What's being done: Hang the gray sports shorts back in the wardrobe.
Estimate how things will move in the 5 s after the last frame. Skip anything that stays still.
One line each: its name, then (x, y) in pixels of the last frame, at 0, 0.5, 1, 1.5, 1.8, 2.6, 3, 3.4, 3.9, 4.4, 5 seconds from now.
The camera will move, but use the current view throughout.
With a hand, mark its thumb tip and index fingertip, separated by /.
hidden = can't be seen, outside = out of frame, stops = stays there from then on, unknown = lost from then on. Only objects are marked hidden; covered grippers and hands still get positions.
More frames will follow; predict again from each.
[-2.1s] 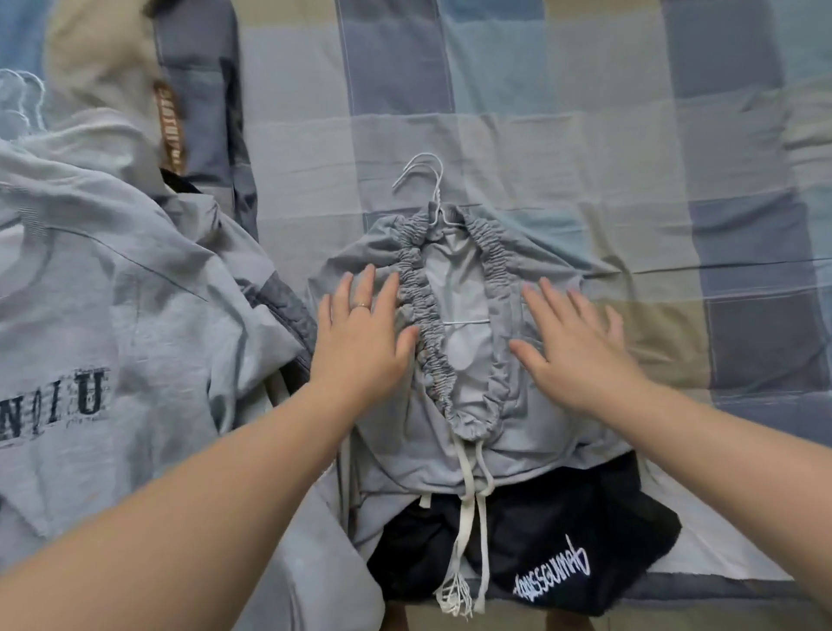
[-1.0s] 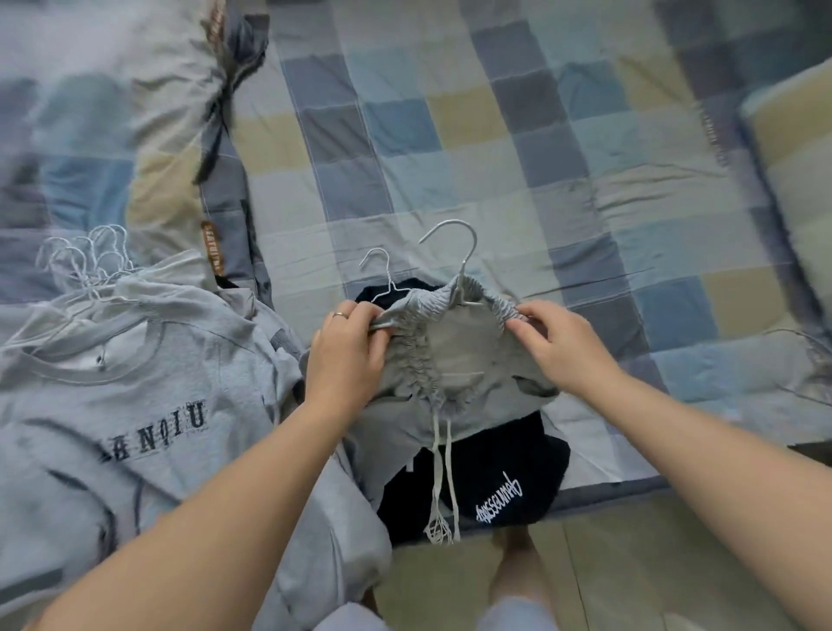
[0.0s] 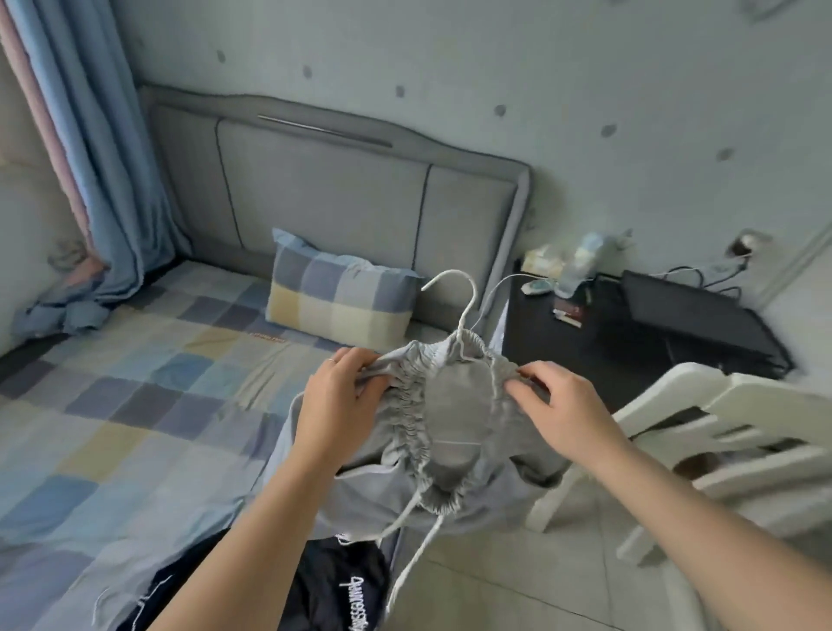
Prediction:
gray sports shorts on a hanger: (429, 442) outside outside outside hidden hidden outside outside outside outside outside
left hand: (385, 376)/(381, 375) outside outside outside unknown
right hand: (507, 381)/(507, 384) outside outside unknown

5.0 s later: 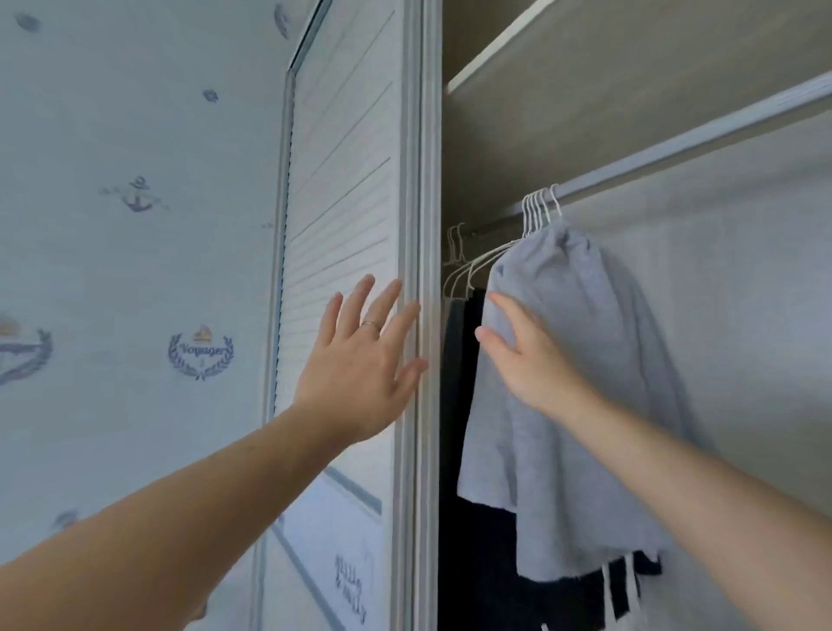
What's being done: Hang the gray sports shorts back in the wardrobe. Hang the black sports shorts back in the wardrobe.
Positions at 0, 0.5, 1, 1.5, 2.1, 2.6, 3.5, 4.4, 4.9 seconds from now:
right hand: (481, 326)/(488, 290) outside unknown

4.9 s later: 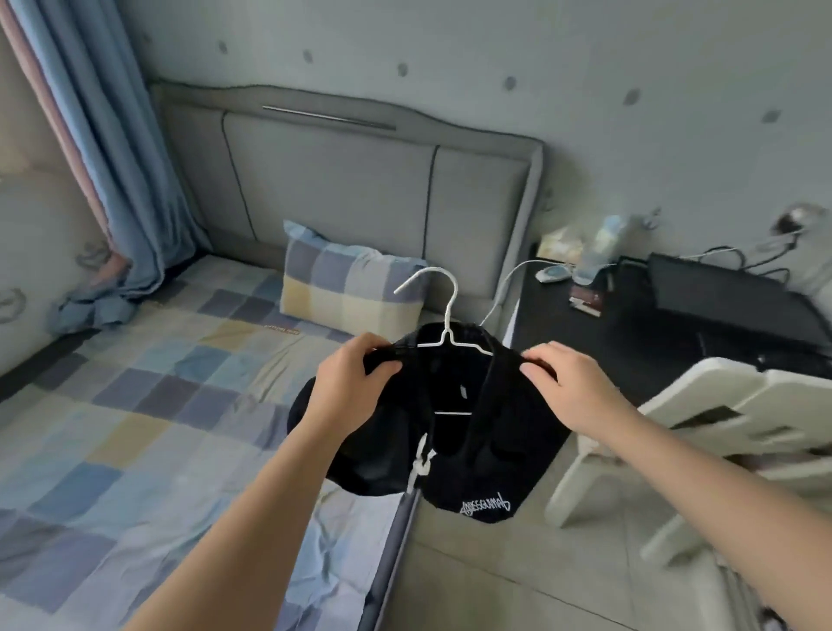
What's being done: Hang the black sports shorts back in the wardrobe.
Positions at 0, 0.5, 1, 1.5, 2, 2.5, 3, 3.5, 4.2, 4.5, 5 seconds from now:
black sports shorts on a hanger: (442, 429) outside outside hidden hidden hidden hidden hidden hidden hidden hidden
left hand: (396, 361)/(391, 351) outside outside unknown
right hand: (522, 363)/(516, 360) outside unknown

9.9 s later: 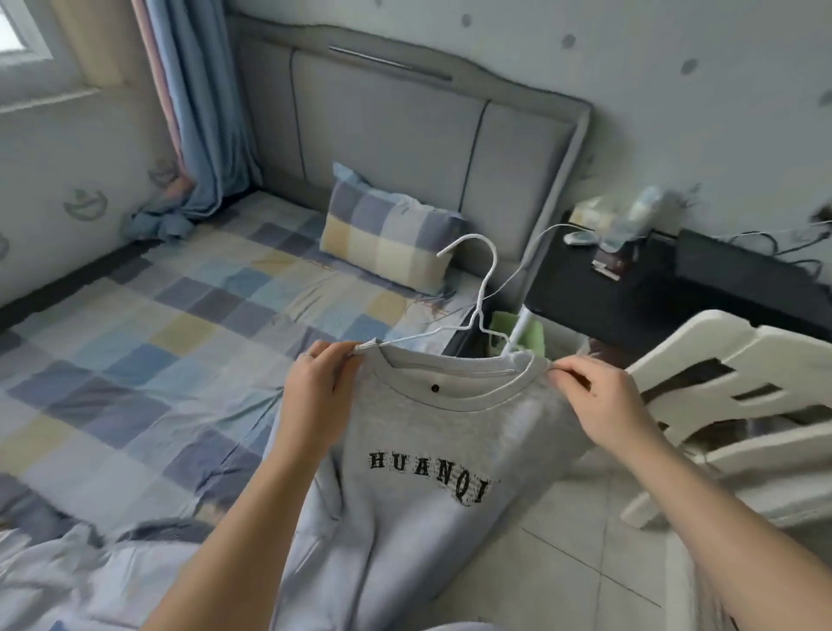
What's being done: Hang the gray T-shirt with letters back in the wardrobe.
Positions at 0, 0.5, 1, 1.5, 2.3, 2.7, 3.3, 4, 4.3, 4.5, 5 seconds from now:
gray lettered T-shirt on a hanger: (416, 494) (715, 434) outside outside hidden hidden hidden hidden hidden hidden hidden
left hand: (354, 358)/(360, 349) (727, 289)/(730, 288) outside unknown
right hand: (552, 374)/(544, 374) outside outside unknown

